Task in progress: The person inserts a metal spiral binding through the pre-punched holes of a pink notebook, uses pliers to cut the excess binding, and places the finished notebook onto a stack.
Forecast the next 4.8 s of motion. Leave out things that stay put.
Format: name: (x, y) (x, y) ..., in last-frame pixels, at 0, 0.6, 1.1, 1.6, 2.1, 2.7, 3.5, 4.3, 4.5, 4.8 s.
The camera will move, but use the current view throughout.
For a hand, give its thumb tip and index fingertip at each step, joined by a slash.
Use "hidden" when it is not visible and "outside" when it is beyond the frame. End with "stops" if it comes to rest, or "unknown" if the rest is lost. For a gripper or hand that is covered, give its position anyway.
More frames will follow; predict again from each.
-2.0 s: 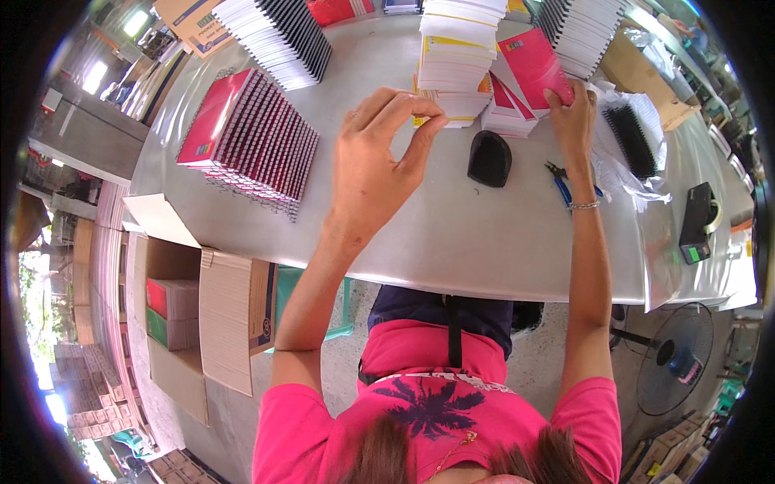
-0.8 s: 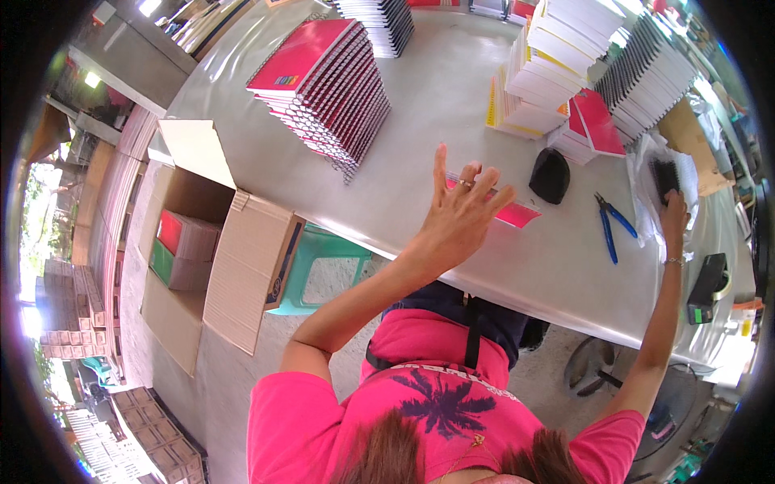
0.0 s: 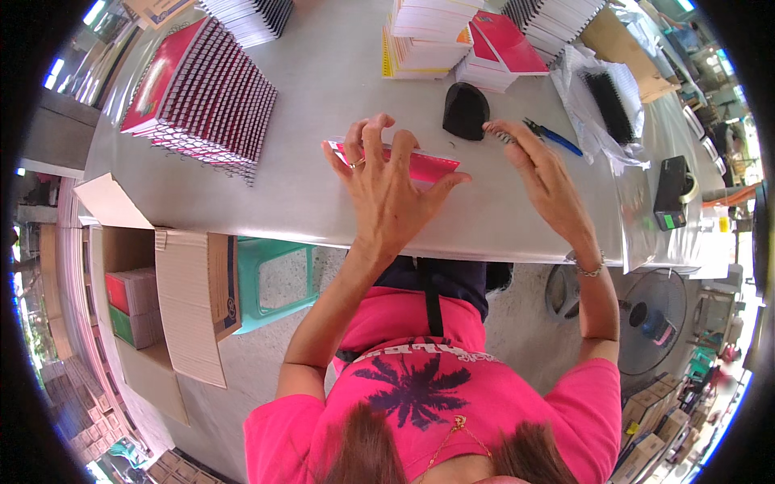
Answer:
metal spiral coil: (509, 140) (482, 165) (488, 160) (487, 154) (482, 166) (475, 160) (479, 200) (482, 202) (476, 209) (478, 210)
black rubber pad: (466, 111) (466, 111) (466, 111) (466, 111) (466, 111) (466, 111) (468, 112) (455, 151) (456, 151) (453, 159)
left hand: (453, 173)/(416, 150) (436, 167)/(414, 148) (440, 164)/(412, 146) (428, 164)/(408, 136) (415, 163)/(376, 132) (418, 161)/(371, 137) (414, 168)/(376, 124) (415, 172)/(371, 127) (417, 179)/(375, 131) (417, 180)/(376, 133)
right hand: (510, 148)/(500, 130) (472, 172)/(461, 155) (466, 160)/(465, 150) (449, 153)/(453, 149) (424, 166)/(434, 149) (437, 156)/(443, 139) (463, 135)/(469, 103) (461, 200)/(450, 164) (456, 179)/(456, 154) (450, 180)/(451, 159)

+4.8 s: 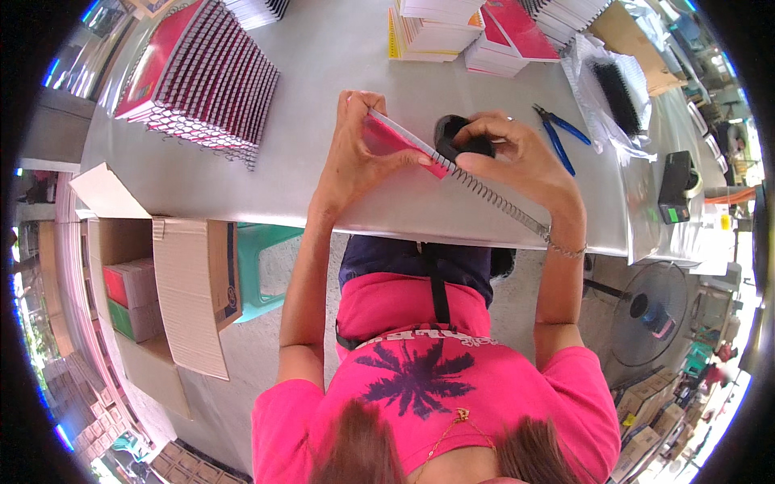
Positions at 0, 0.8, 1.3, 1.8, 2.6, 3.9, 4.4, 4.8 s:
pink notebook: (402, 143) (409, 144) (416, 146) (412, 143) (411, 139) (421, 150) stops
metal spiral coil: (489, 194) (484, 193) (484, 186) (485, 181) (468, 171) (475, 168) (485, 169) (483, 164)
black rubber pad: (464, 142) (472, 151) (469, 137) (472, 125) (452, 127) (444, 113) (455, 114) (436, 117)
left hand: (426, 163)/(384, 113) (431, 163)/(392, 109) (432, 164)/(393, 107) (435, 160)/(373, 84) (433, 158)/(382, 86) (418, 150)/(388, 100) (407, 141)/(394, 118) (399, 136)/(390, 118)
right hand: (461, 163)/(461, 141) (473, 165)/(464, 147) (461, 173)/(463, 127) (480, 157)/(459, 122) (445, 143)/(450, 122) (438, 127)/(438, 119) (463, 144)/(446, 110) (435, 133)/(421, 112)

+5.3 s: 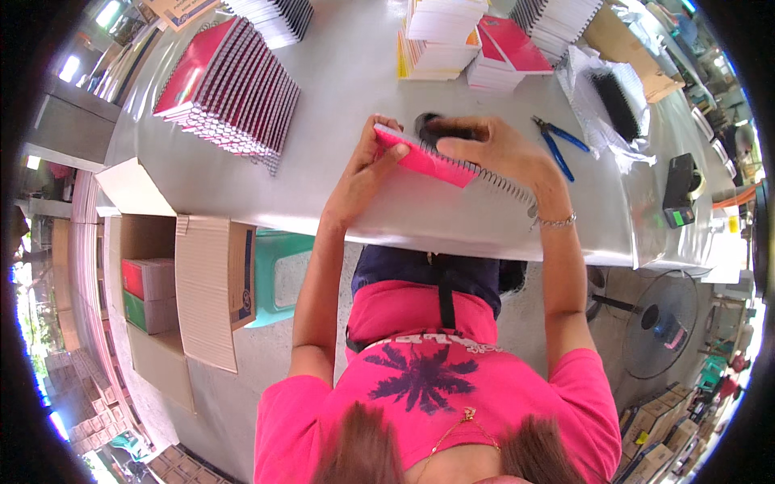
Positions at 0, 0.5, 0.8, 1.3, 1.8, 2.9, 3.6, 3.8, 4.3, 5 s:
metal spiral coil: (482, 172) (482, 159) (478, 140) (475, 139) (473, 142) (470, 140) (466, 148) stops
black rubber pad: (443, 131) (456, 107) (476, 107) stops
left hand: (406, 146)/(397, 132) (404, 145)/(393, 133) (404, 148)/(390, 135) (407, 149)/(392, 136) (405, 149)/(392, 137) (408, 149)/(394, 140) (416, 155)/(403, 144) (413, 159)/(399, 147) (414, 159)/(402, 147) (408, 165)/(397, 157)
right hand: (437, 150)/(430, 135) (445, 121)/(446, 100) (431, 146)/(433, 122) (429, 143)/(425, 140) (425, 144)/(420, 140) (418, 139)/(416, 140) (429, 180)/(423, 146) (431, 188)/(422, 149) (420, 173)/(421, 156) (425, 194)/(420, 159)

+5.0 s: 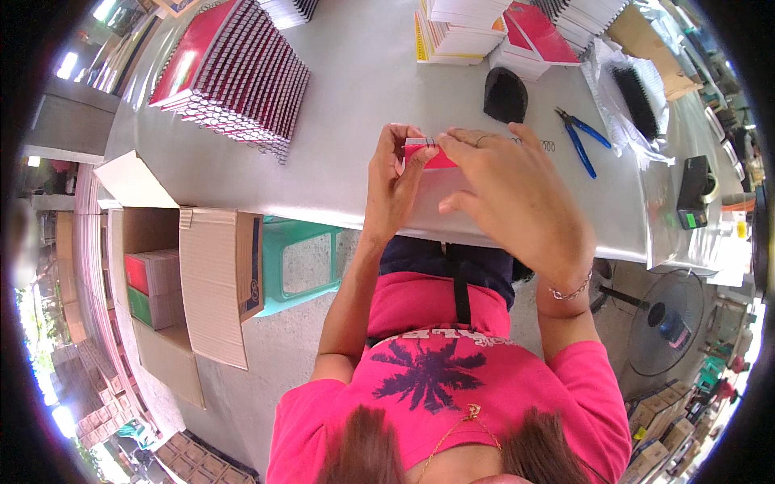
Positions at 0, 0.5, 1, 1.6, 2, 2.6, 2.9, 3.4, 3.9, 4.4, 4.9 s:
pink notebook: (453, 154) (457, 161) (460, 160) (463, 150) (469, 151) (474, 157) (464, 159) (466, 152) stops
metal spiral coil: (490, 142) (489, 153) (492, 150) (478, 134) (480, 137) (481, 131) (467, 131) (463, 122) (469, 124) (467, 129) (461, 128)
blue-handled cutting pliers: (578, 136) (578, 136) (578, 136) (578, 136) (575, 133) (526, 166) (502, 164) (497, 158) (472, 166) (459, 175) (452, 182)
left hand: (430, 152)/(419, 144) (429, 156)/(421, 144) (436, 161)/(425, 150) (438, 156)/(423, 139) (434, 150)/(426, 142) (444, 147)/(433, 147) (443, 142)/(438, 148) (438, 139)/(434, 140) (443, 144)/(444, 134) (437, 148)/(441, 130) (426, 157)/(437, 130)
right hand: (449, 185)/(446, 149) (445, 185)/(449, 159) (442, 183)/(444, 156) (573, 139)/(589, 114) (565, 139)/(580, 119) (550, 154)/(520, 133) (521, 154)/(493, 135) (485, 165)/(478, 134) (446, 182)/(471, 142) (439, 190)/(459, 148) (449, 198)/(461, 159)

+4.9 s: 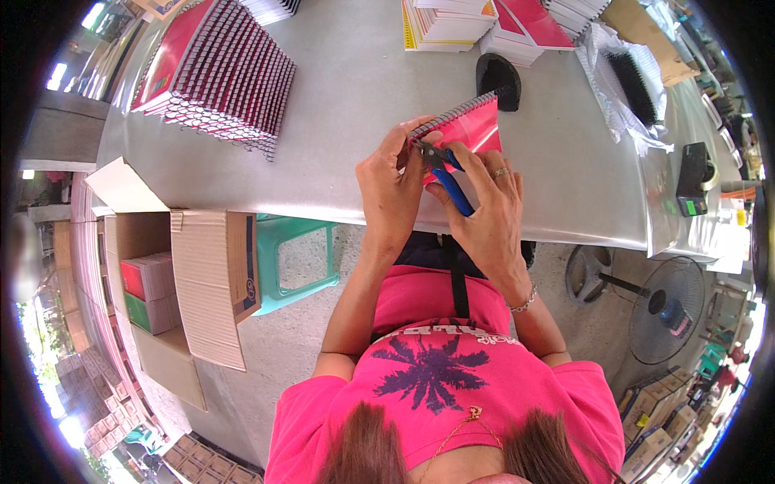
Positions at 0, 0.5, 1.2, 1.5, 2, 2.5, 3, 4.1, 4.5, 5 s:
pink notebook: (460, 137) (452, 134) (146, 13) (145, 26) (169, 49) (174, 55) (175, 46) stops
metal spiral coil: (453, 114) (448, 110) (233, 2) outside (194, 37) (196, 47) (196, 39) stops
blue-handled cutting pliers: (444, 171) (451, 182) (585, 134) stops
pink notebook: (535, 22) (535, 22) (535, 22) (535, 22) (537, 16) (537, 23) (537, 34) (430, 111) stops
right hand: (443, 187)/(454, 146) (455, 181)/(437, 196) (580, 101)/(584, 90) (563, 71)/(563, 60) (559, 35)/(554, 51) (553, 43)/(562, 49) (561, 66)/(564, 60) (619, 87)/(619, 73) (629, 74)/(626, 63) (522, 127)/(515, 106)

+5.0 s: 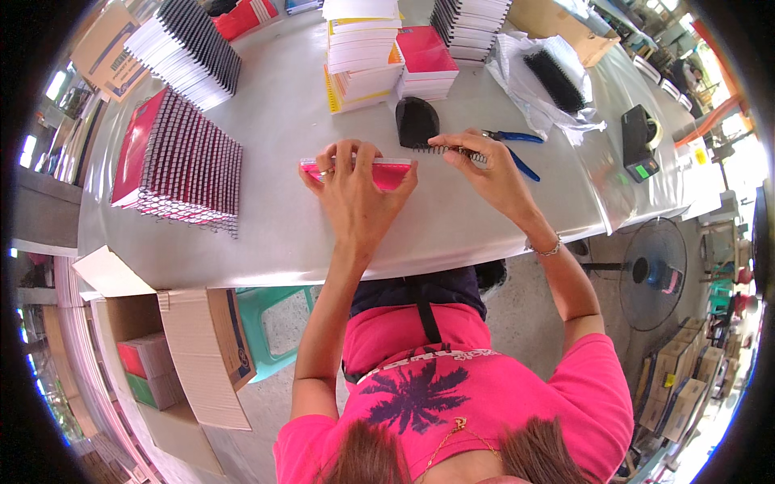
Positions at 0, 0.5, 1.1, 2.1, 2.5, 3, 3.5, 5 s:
black rubber pad: (417, 122) (417, 122) (417, 122) (417, 122) (415, 122) (409, 147) (417, 163) (401, 161)
metal spiral coil: (451, 151) (447, 156) (452, 158) (446, 166) (444, 175) (450, 188) (447, 211) (427, 202)
left hand: (406, 170)/(376, 160) (409, 169)/(375, 158) (406, 169)/(376, 155) (385, 170)/(339, 151) (382, 178)/(337, 157) (387, 188)/(336, 158) (386, 190)/(336, 159) (385, 199)/(341, 164)
right hand: (444, 159)/(435, 141) (432, 165)/(424, 149) (425, 162)/(424, 154) (399, 159)/(403, 150) (415, 148)/(414, 130) (423, 164)/(410, 145) (428, 187)/(417, 169) (406, 184)/(400, 159)

